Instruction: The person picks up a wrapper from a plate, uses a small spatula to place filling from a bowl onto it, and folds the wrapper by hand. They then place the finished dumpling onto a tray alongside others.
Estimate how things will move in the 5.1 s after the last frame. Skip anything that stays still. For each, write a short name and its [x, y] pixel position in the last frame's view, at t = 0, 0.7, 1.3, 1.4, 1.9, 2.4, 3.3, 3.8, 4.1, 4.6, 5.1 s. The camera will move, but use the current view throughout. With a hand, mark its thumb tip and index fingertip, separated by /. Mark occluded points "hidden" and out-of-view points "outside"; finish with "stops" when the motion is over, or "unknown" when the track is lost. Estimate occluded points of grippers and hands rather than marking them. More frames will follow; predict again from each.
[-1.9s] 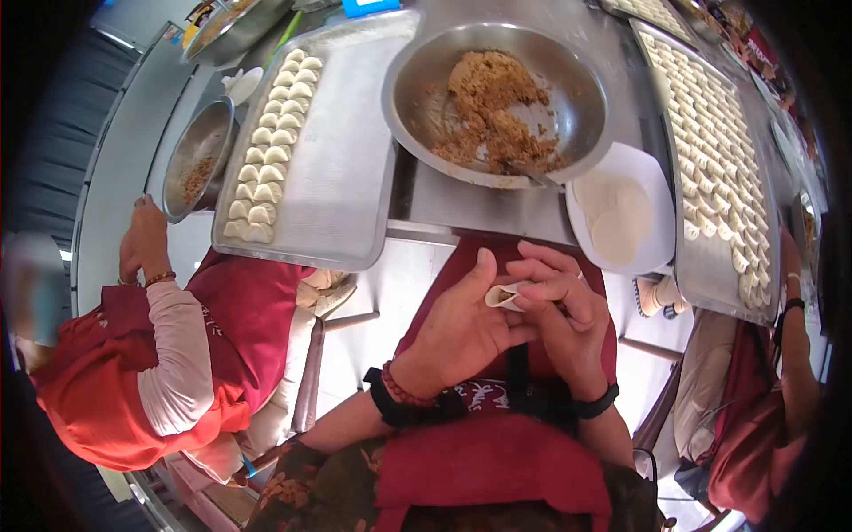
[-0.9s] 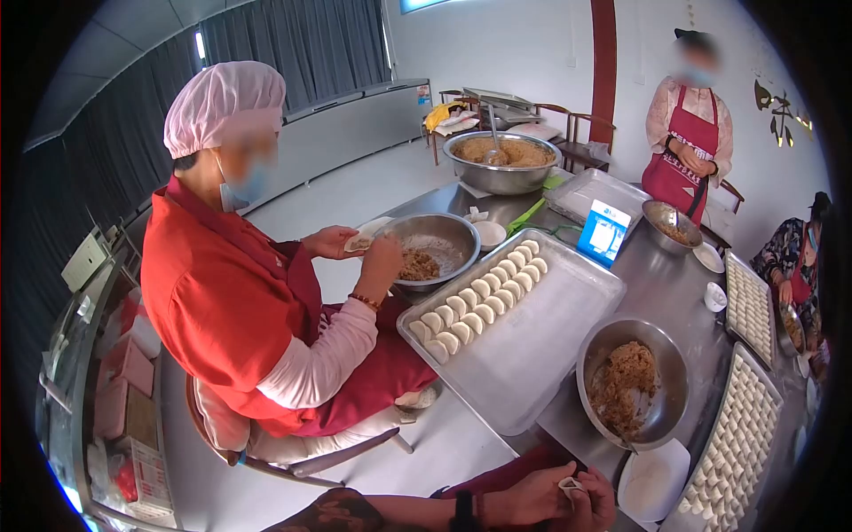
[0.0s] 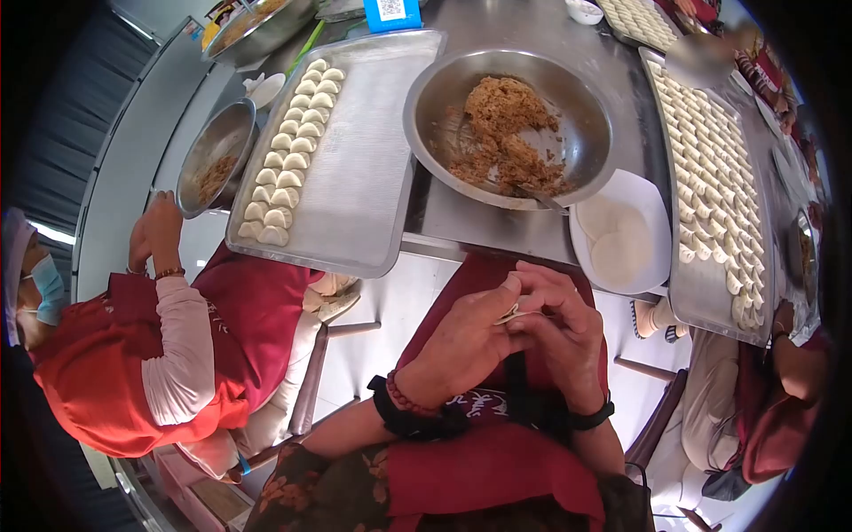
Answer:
left hand: [505, 280]/[541, 286] [486, 270]/[538, 287] [495, 277]/[538, 286] [496, 280]/[537, 288] [487, 267]/[534, 285] [486, 269]/[530, 290] [487, 273]/[538, 302] [498, 275]/[537, 307] [498, 273]/[539, 307] [477, 275]/[545, 295] [468, 273]/[538, 292]
right hand: [515, 318]/[521, 301] [518, 320]/[521, 307] [513, 316]/[515, 308] [512, 316]/[518, 303] [509, 315]/[509, 302] [508, 327]/[505, 302] [520, 315]/[511, 310] [525, 324]/[515, 318] [526, 323]/[515, 319] [515, 336]/[509, 327] [513, 338]/[516, 310]

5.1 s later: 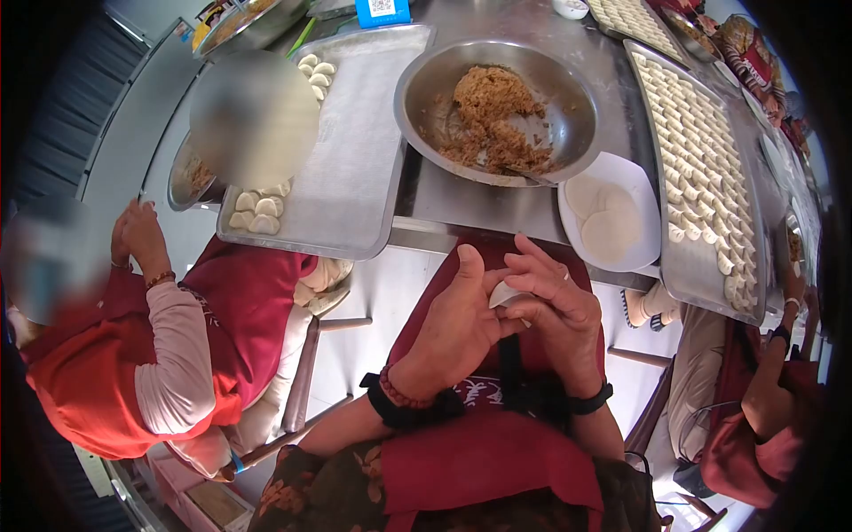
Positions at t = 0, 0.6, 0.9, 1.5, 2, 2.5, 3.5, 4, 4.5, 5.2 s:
folded white dumpling: [505, 294] [503, 293] [507, 297] [514, 294] [513, 295] [512, 290] [508, 300] [504, 305] [509, 289] [568, 280]
left hand: [459, 245]/[530, 265] [449, 244]/[522, 260] [455, 244]/[530, 261] [490, 260]/[533, 269] [486, 255]/[536, 259] [489, 251]/[536, 256] [482, 251]/[533, 266] [488, 260]/[527, 274] [482, 239]/[540, 266] [554, 224]/[593, 264]
right hand: [507, 311]/[509, 282] [506, 309]/[511, 275] [512, 300]/[511, 291] [516, 306]/[519, 283] [522, 301]/[528, 279] [529, 294]/[534, 275] [506, 323]/[507, 309] [499, 335]/[503, 320] [517, 306]/[516, 293] [592, 284]/[592, 263]

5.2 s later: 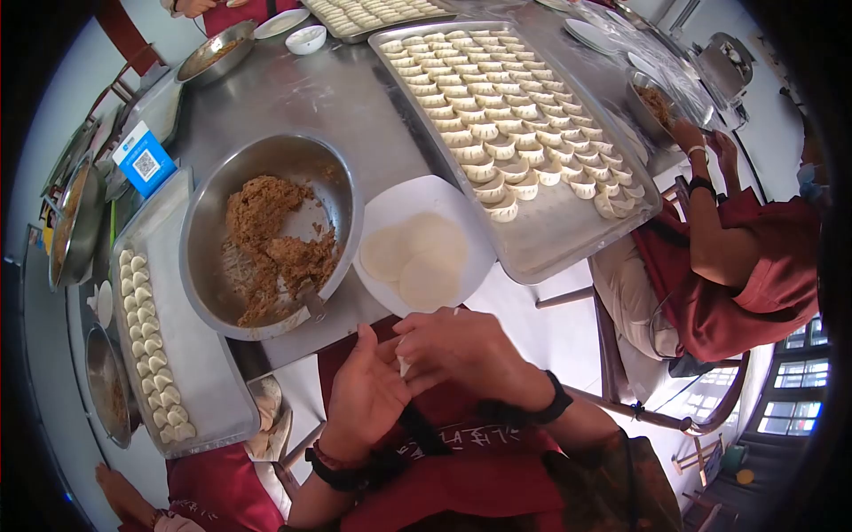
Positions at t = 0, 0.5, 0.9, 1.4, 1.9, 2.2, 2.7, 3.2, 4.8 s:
folded white dumpling: [403, 363] [553, 214] [553, 221] [548, 221] [546, 227] [545, 231] [544, 227] [544, 222] hidden
left hand: [359, 324]/[422, 326] [347, 334]/[402, 341] [344, 336]/[394, 341] [352, 338]/[393, 341] [364, 337]/[397, 340] [363, 336]/[395, 338] [358, 335]/[389, 336] [354, 338]/[384, 337] unknown
right hand: [425, 357]/[409, 345] [556, 202]/[553, 201] [552, 212]/[557, 209] [569, 211]/[566, 200] [556, 244]/[546, 213] [546, 243]/[537, 218] [551, 234]/[549, 218] [555, 227]/[555, 220] unknown

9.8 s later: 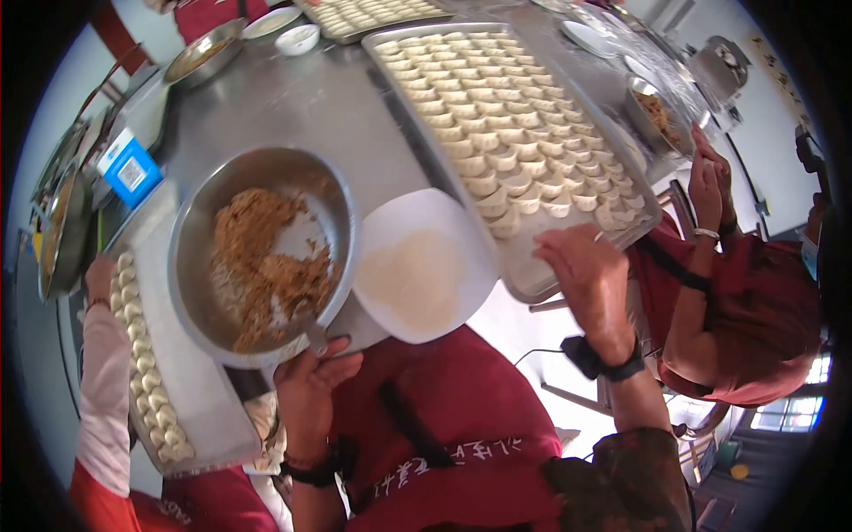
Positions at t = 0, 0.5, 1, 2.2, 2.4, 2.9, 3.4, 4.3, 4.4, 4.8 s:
round dumpling wrapper: [426, 301] [426, 301] [420, 307] [305, 397] [300, 394] [286, 387] [278, 381] [276, 387] [274, 386] [268, 381]
small metal spatula: [313, 331] [313, 331] [313, 331] [313, 331] [302, 329] [266, 301] [290, 322] [302, 412] [293, 411] [276, 332]
left hand: [306, 347]/[321, 334] [351, 378]/[375, 367] [367, 376]/[395, 366] [280, 403]/[297, 376] [271, 398]/[289, 372] [256, 389]/[272, 361] [238, 383]/[260, 350] [228, 392]/[256, 361] [230, 390]/[256, 363] [220, 386]/[248, 353]
right hand: [544, 256]/[545, 247] [422, 293]/[418, 279] [424, 294]/[427, 290] [330, 345]/[317, 310] [312, 343]/[306, 324] [292, 306]/[282, 293] [308, 312]/[303, 307] [337, 442]/[325, 432] [339, 439]/[328, 429] [300, 329]/[291, 318]

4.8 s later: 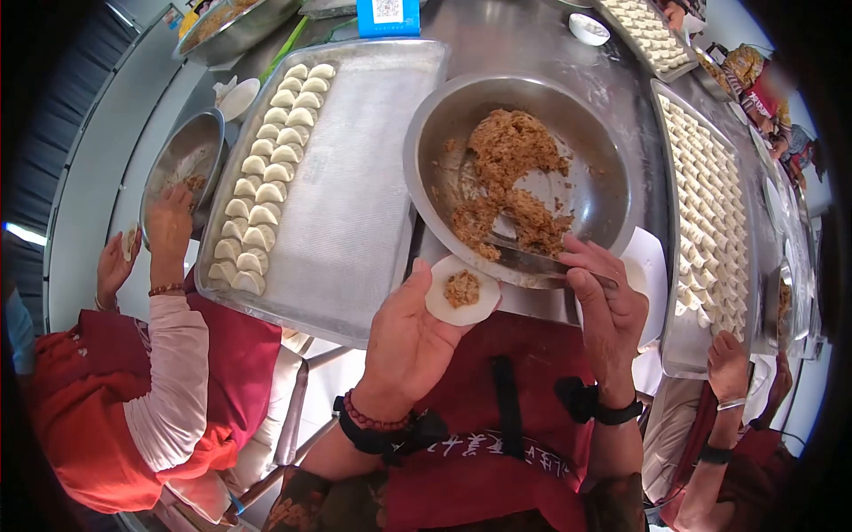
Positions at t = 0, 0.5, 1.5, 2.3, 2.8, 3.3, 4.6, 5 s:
round dumpling wrapper: [462, 290] [463, 289] [446, 277] [451, 284] [456, 287] [460, 297] [491, 320] [510, 343]
small metal spatula: [539, 259] [522, 281] [517, 253] [530, 285] [494, 317] [484, 343] [557, 256] [576, 276]
left hand: [414, 261]/[464, 252] [413, 259]/[461, 246] [396, 247]/[449, 237] [405, 256]/[452, 246] [411, 257]/[459, 247] [410, 264]/[468, 262] [445, 284]/[501, 290] [468, 304]/[525, 312]
right hand: [576, 275]/[569, 260] [544, 347]/[545, 329] [544, 268]/[537, 249] [547, 353]/[546, 331] [511, 368]/[517, 350] [504, 386]/[507, 377] [577, 283]/[575, 265] [556, 362]/[574, 343]

